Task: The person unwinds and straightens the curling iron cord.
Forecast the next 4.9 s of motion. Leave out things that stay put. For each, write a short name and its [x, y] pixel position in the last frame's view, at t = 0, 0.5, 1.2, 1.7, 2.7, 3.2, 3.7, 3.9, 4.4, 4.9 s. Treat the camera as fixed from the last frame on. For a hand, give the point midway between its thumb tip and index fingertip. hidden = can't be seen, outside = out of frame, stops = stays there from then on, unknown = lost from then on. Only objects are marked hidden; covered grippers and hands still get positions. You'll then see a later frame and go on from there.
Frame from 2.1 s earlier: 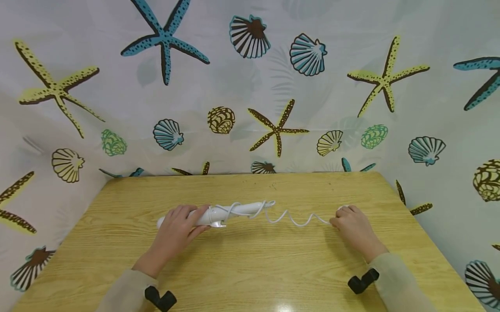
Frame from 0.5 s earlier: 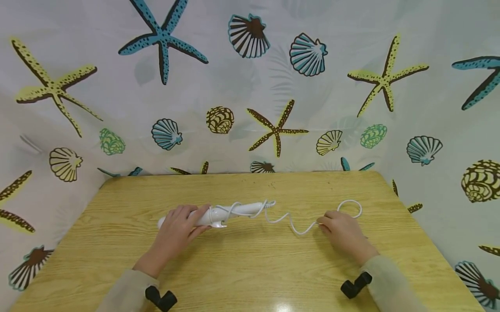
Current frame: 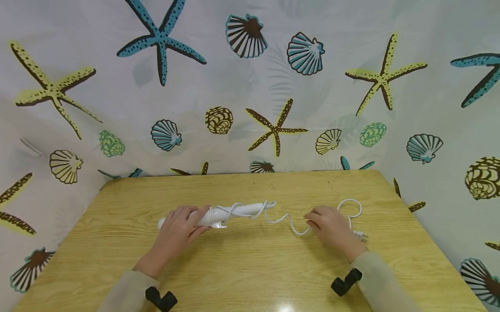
right hand: [287, 214] [272, 216] [261, 216] [263, 219] [266, 211] [270, 204] [272, 207] [271, 210] [270, 218] [271, 218]

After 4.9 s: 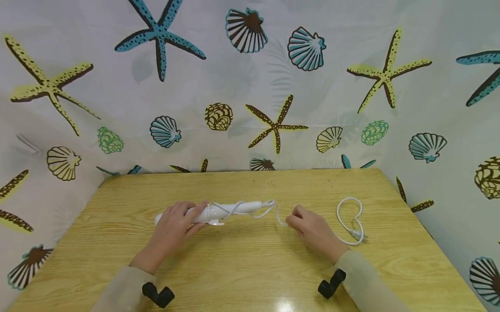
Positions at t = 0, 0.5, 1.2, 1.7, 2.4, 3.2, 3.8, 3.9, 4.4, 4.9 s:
white curling iron with cord: [217, 211] [219, 214] [221, 219] [221, 221] [218, 220] [215, 215] [211, 210] stops
right hand: [270, 216] [272, 211] [279, 203] [284, 197] [287, 200] [289, 209] [285, 222] [286, 221] [291, 221] [299, 222]

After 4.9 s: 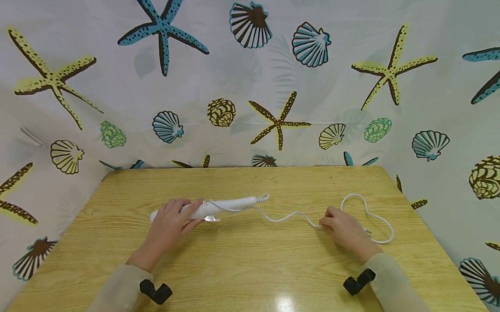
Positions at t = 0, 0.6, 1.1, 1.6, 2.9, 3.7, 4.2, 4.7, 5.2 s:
white curling iron with cord: [212, 207] [213, 208] [213, 207] [215, 208] [215, 212] [216, 215] [211, 212] [208, 208] [201, 205]
right hand: [300, 218] [296, 227] [283, 220] [263, 216] [258, 216] [268, 200] [270, 200] [267, 218] [269, 215]

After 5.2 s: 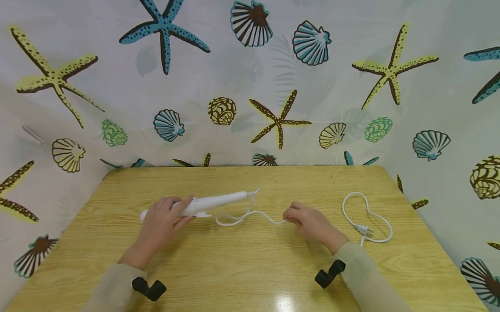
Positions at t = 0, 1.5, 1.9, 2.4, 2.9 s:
white curling iron with cord: [202, 204] [153, 209] [146, 211] [144, 217] [143, 220]
left hand: [187, 203] [146, 208] [140, 210] [137, 214] [138, 216]
right hand: [269, 214] [270, 209] [268, 210] [262, 214] [259, 215]

